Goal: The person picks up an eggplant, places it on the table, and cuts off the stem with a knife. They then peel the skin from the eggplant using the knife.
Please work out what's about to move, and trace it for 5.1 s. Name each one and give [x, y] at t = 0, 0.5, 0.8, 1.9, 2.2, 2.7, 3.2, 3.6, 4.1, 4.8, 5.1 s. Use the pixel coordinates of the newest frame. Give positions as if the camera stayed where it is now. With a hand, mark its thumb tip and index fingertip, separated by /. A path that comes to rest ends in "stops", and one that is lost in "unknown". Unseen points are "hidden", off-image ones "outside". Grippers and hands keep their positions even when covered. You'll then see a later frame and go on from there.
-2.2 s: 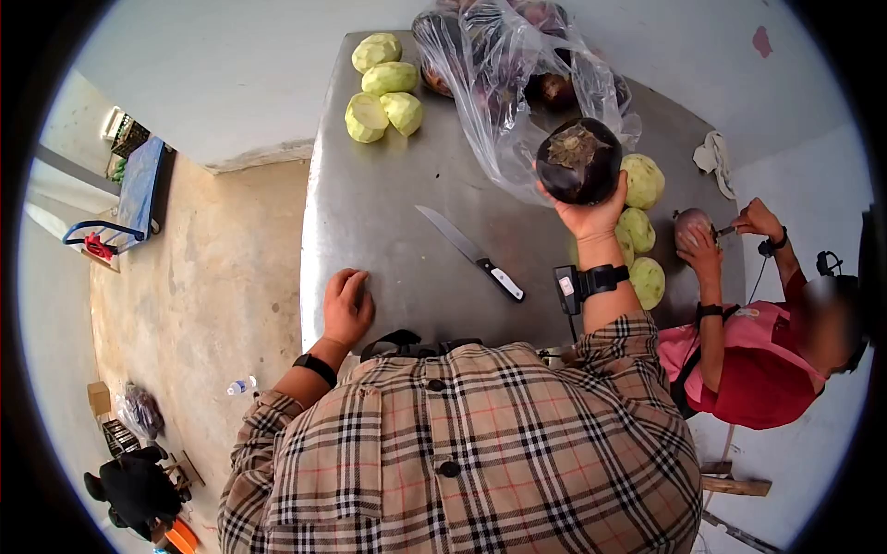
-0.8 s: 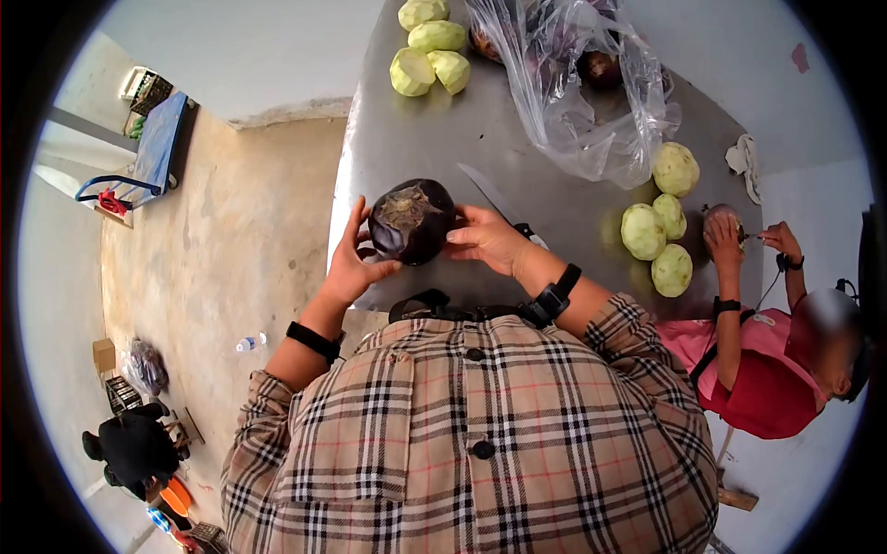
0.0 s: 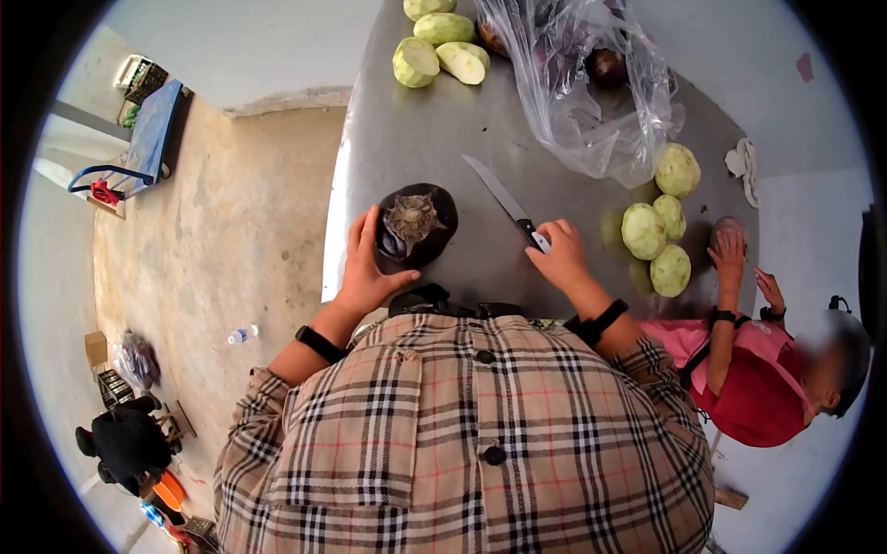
kitchen knife with black and white handle: [510, 206] [508, 206] [506, 196] [472, 202] stops
right hand: [533, 249]/[540, 233] [539, 244]/[545, 231] [529, 239]/[535, 224] [484, 128]/[486, 126] [489, 133]/[490, 132] [588, 254]/[589, 255] [591, 385]/[595, 384] [606, 350]/[607, 347] [545, 278]/[546, 245] [570, 372]/[572, 375] [571, 380]/[573, 386]

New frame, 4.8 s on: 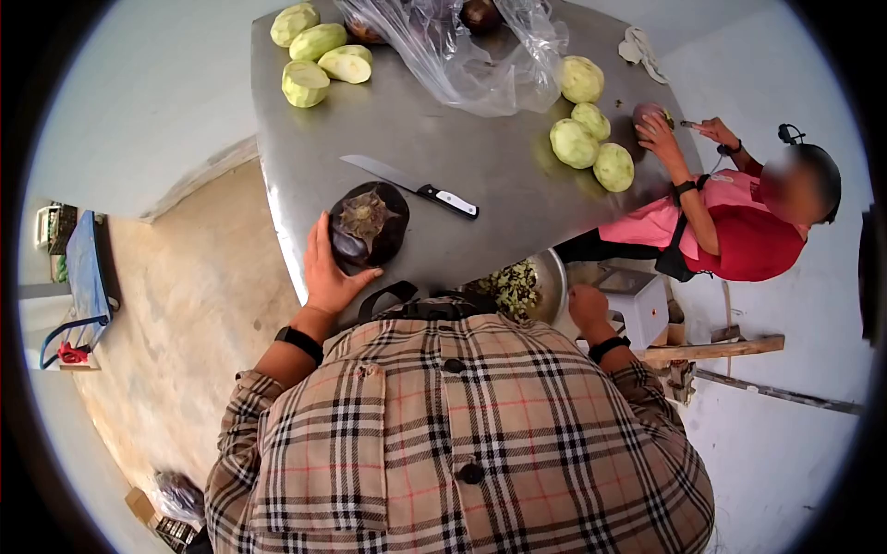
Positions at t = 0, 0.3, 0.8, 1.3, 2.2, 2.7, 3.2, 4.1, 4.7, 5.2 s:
kitchen knife with black and white handle: [410, 184] [410, 184] [410, 184] [405, 180] [427, 172] [448, 197] [475, 210] [482, 218] [476, 213] [471, 221]
left hand: [377, 271]/[324, 211] [377, 271]/[324, 212] [375, 273]/[321, 213] [376, 275]/[318, 223] [387, 249]/[328, 237] [364, 260]/[312, 224] [365, 263]/[320, 214] [374, 267]/[327, 219] [378, 269]/[324, 223] [386, 263]/[323, 230]
right hand: [569, 296]/[573, 298] [574, 303]/[578, 307] [532, 255]/[534, 253] [445, 210]/[436, 184] [461, 188]/[453, 189] [503, 204]/[490, 205] [520, 213]/[516, 221] [525, 224]/[521, 232] [516, 224]/[508, 223] [506, 240]/[493, 221]

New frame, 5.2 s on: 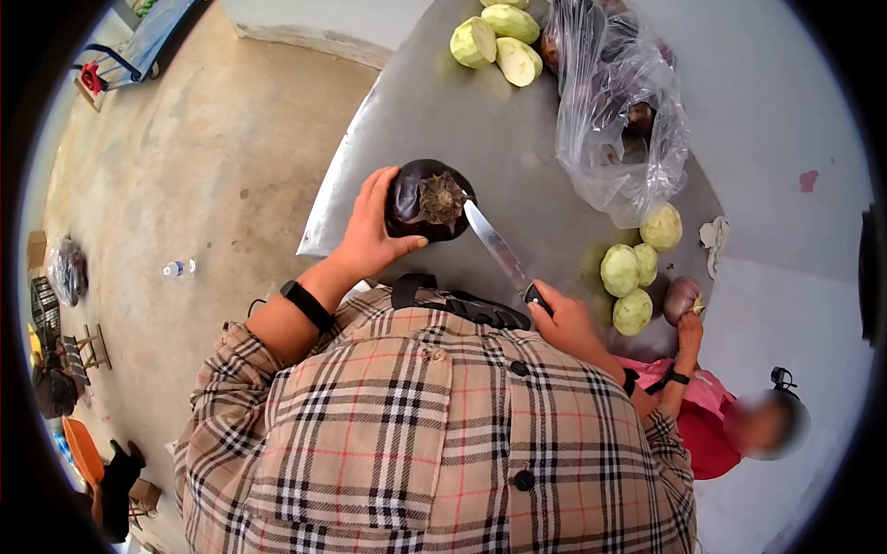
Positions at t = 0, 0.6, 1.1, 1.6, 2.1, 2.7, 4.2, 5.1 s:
kitchen knife with black and white handle: [511, 267] [495, 244] [486, 230] [483, 222] [484, 217] [496, 229] [494, 236] [479, 221]
right hand: [532, 307]/[532, 283] [510, 285]/[512, 264] [504, 271]/[503, 260] [506, 260]/[497, 241] [507, 254]/[499, 235] [514, 269]/[511, 250] [515, 276]/[513, 253] [486, 258]/[488, 255]

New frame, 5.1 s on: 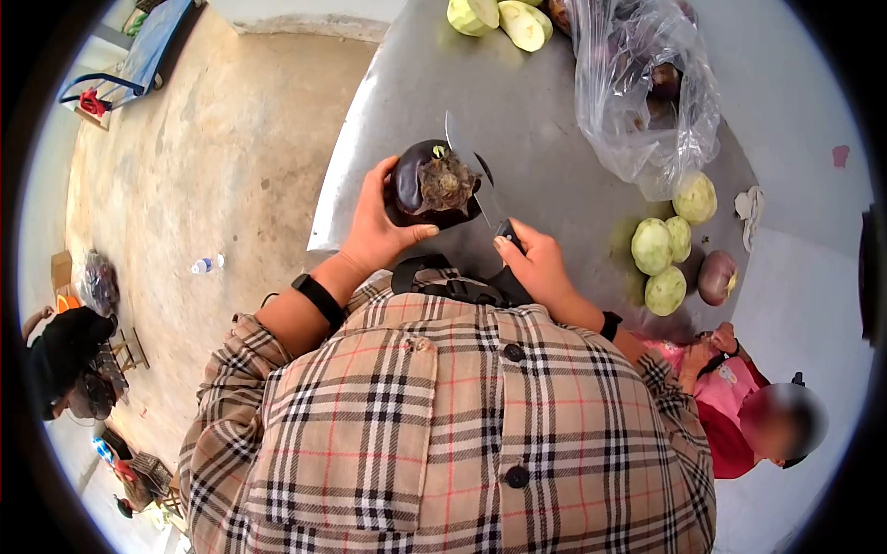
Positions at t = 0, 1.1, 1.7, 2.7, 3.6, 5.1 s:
left hand: [434, 234]/[394, 157] [441, 237]/[402, 161] [443, 237]/[396, 167] [445, 238]/[400, 157] [441, 241]/[403, 155] [453, 243]/[412, 171]
right hand: [499, 243]/[501, 238] [503, 232]/[509, 208] [492, 232]/[497, 210] [504, 245]/[509, 222] [528, 223]/[524, 206] [507, 238]/[510, 246]

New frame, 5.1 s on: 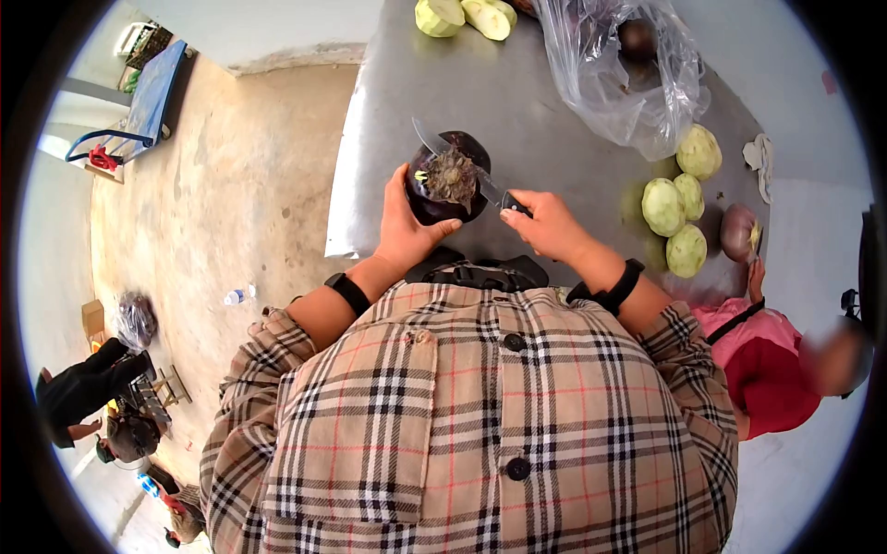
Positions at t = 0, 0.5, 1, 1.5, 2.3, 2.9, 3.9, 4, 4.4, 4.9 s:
kitchen knife with black and white handle: [484, 181] [483, 191] [481, 191] [486, 178] [492, 170] [487, 185] [484, 175] [485, 175] [484, 175] [498, 169]
right hand: [504, 210]/[510, 218] [495, 222]/[498, 229] [484, 222]/[492, 237] [504, 204]/[510, 212] [529, 192]/[518, 180] [501, 214]/[511, 214] [499, 208]/[509, 215] [500, 203]/[510, 207] [501, 205]/[510, 205] [528, 200]/[534, 195]

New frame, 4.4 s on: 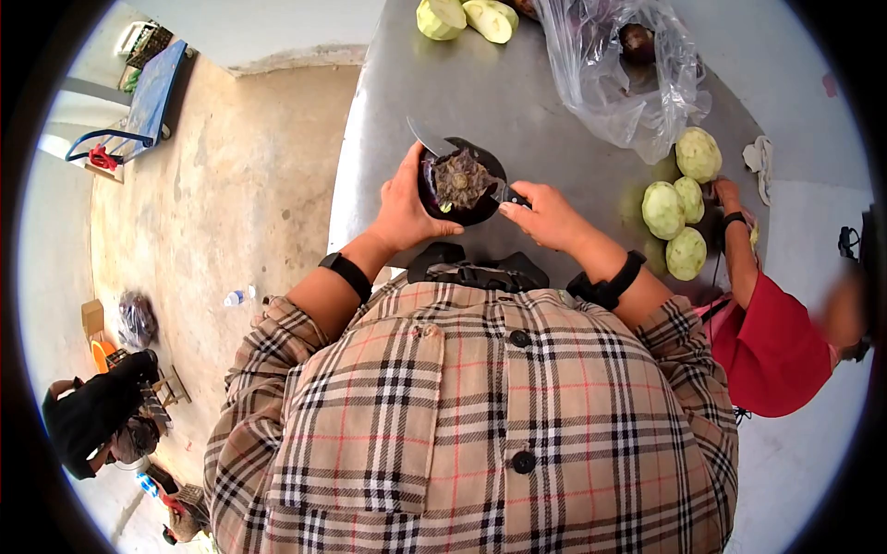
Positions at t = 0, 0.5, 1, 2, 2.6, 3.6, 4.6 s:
kitchen knife with black and white handle: [485, 179] [500, 173] [506, 195] [504, 187] [496, 184] [491, 176] [483, 162]
left hand: [458, 230]/[419, 143] [458, 228]/[418, 145] [461, 228]/[413, 145] [459, 224]/[416, 143] [469, 222]/[414, 154] [463, 219]/[412, 155] [462, 216]/[410, 170]
right hand: [503, 209]/[511, 209] [529, 204]/[535, 198] [525, 225]/[537, 222] [520, 221]/[531, 228] [505, 217]/[519, 224] [497, 207]/[511, 214] [474, 200]/[480, 217]

